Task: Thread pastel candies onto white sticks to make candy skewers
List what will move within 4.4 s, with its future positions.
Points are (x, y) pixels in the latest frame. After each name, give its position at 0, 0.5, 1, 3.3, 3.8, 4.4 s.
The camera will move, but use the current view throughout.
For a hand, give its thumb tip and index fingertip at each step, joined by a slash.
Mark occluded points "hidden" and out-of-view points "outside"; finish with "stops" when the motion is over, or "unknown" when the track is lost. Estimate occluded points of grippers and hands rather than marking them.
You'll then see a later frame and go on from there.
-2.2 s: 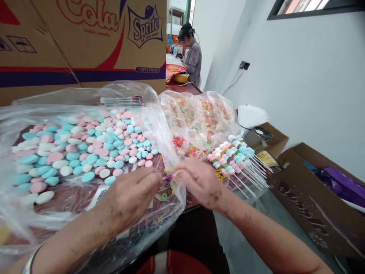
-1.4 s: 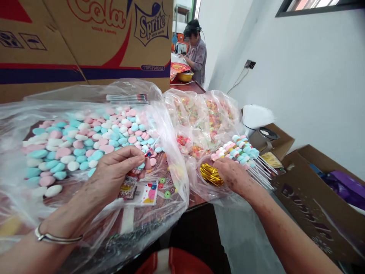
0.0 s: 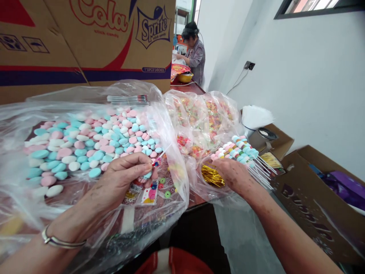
wrapped pastel candy skewer: (144, 178) (157, 189) (156, 187) hidden hidden hidden
gold twist tie: (208, 158) (165, 164) (161, 163) hidden hidden hidden
left hand: (153, 167)/(150, 173) (172, 171)/(169, 177) (169, 168)/(165, 172) (77, 223)/(75, 211) (139, 195)/(131, 197) (136, 180)/(131, 190)
right hand: (220, 169)/(215, 168) (173, 168)/(170, 176) (169, 175)/(168, 175) (161, 173)/(160, 181) (159, 182)/(158, 191) (144, 193)/(150, 177)

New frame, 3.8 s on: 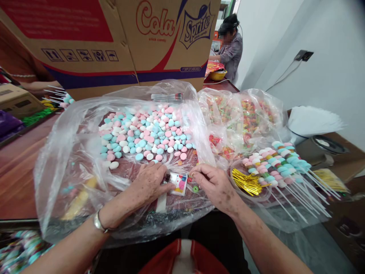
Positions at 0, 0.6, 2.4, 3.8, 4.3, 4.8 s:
clear printed candy wrapper: (171, 182) (174, 179) (188, 168) (175, 169) (170, 169) (172, 170)
pastel candy skewer: hidden hidden (288, 157) (226, 163) (216, 166) (209, 170)
left hand: (172, 180)/(165, 180) (172, 167)/(167, 175) (180, 168)/(182, 171) (173, 168)/(171, 178) (167, 168)/(164, 177) (170, 170)/(166, 181)
right hand: (193, 172)/(191, 180) (179, 179)/(183, 166) (307, 180)/(302, 185) (268, 172)/(257, 167) (261, 174)/(250, 169) (251, 175)/(240, 173)

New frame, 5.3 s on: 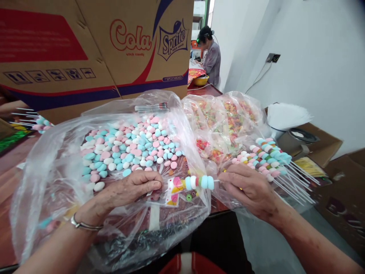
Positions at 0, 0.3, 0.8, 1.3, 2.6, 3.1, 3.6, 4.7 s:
clear printed candy wrapper: (163, 186) (164, 191) (164, 213) (165, 214) (157, 207) (161, 212) (160, 213) (155, 225)
pastel candy skewer: (192, 183) (186, 187) (172, 208) (170, 207) (169, 200) (163, 210) (161, 212) (156, 223)
left hand: (162, 183)/(157, 197) (168, 192)/(167, 199) (189, 216)/(185, 212) (187, 219)/(186, 214) (163, 237)/(176, 210) (181, 225)/(183, 204) (183, 181)/(178, 187) (175, 197)/(182, 208)
right hand: (225, 181)/(217, 183) (219, 183)/(213, 185) (197, 197)/(197, 199) (190, 191)/(192, 193) (193, 188)/(193, 191) (182, 194)/(185, 197) (183, 176)/(175, 159) (178, 197)/(176, 201)

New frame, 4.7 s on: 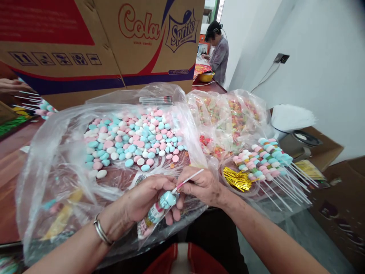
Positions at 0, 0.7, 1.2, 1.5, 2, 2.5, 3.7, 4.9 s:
clear printed candy wrapper: (156, 212) (157, 211) (185, 183) (170, 178) (157, 179) (158, 181) (169, 198) (156, 142)
pastel candy skewer: (157, 211) (158, 210) (185, 183) (170, 178) (157, 177) (159, 179) (169, 198) (156, 142)
gold twist tie: hidden hidden hidden hidden hidden (233, 157) (181, 173) (156, 169)
left hand: (177, 187)/(183, 199) (182, 193)/(176, 209) (184, 190)/(186, 194) (177, 173)/(174, 175) (170, 163)/(165, 165) (170, 164)/(166, 169) (188, 183)/(187, 183) (148, 149)/(160, 164)
right hand: (179, 188)/(177, 191) (184, 198)/(176, 186) (218, 170)/(211, 174) (237, 169)/(232, 170) (237, 170)/(233, 170) (242, 165)/(235, 166) (187, 186)/(183, 185) (165, 163)/(162, 168)

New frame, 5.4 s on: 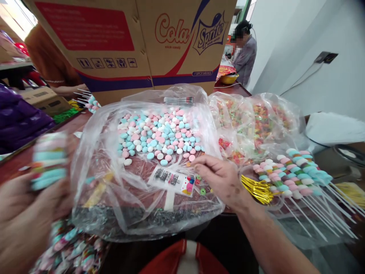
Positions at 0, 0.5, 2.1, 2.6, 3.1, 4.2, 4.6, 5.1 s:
clear printed candy wrapper: (171, 180) (171, 180) (193, 177) (203, 171) hidden (189, 181) (185, 197) (183, 204)
pastel candy skewer: hidden hidden hidden hidden (287, 174) (210, 183) (190, 194) (180, 203)
right hand: (195, 168)/(189, 170) (211, 171)/(205, 175) (208, 169)/(213, 183) (282, 171)/(275, 171) (322, 199)/(313, 195) (246, 184)/(237, 187) (222, 187)/(219, 192) (206, 182)/(202, 178)

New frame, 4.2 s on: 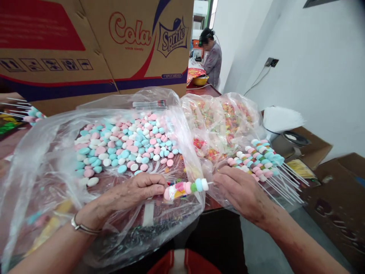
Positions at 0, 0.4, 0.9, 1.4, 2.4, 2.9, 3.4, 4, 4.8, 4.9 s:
clear printed candy wrapper: (163, 193) (157, 212) (153, 222) (152, 208) (152, 212) (153, 219) (165, 183) (171, 184) (179, 200) (176, 201)
pastel candy skewer: (186, 189) (167, 206) (154, 219) (153, 207) (154, 210) (152, 219) (164, 183) (169, 184) (179, 199) (176, 200)
gold twist tie: hidden hidden hidden hidden hidden hidden hidden (243, 168) (184, 173) (180, 173)
left hand: (168, 190)/(164, 201) (180, 209)/(178, 210) (180, 187)/(180, 199) (171, 171)/(167, 185) (176, 191)/(177, 203) (176, 202)/(173, 213) (168, 182)/(166, 186) (176, 183)/(169, 190) (191, 182)/(186, 189) (188, 183)/(184, 190)
right hand: (219, 182)/(212, 186) (199, 190)/(196, 195) (180, 189)/(177, 185) (174, 183)/(179, 155) (179, 180)/(175, 188) (178, 201)/(176, 198) (234, 167)/(229, 167) (251, 172)/(249, 174) (196, 180)/(188, 181) (195, 181)/(188, 184)

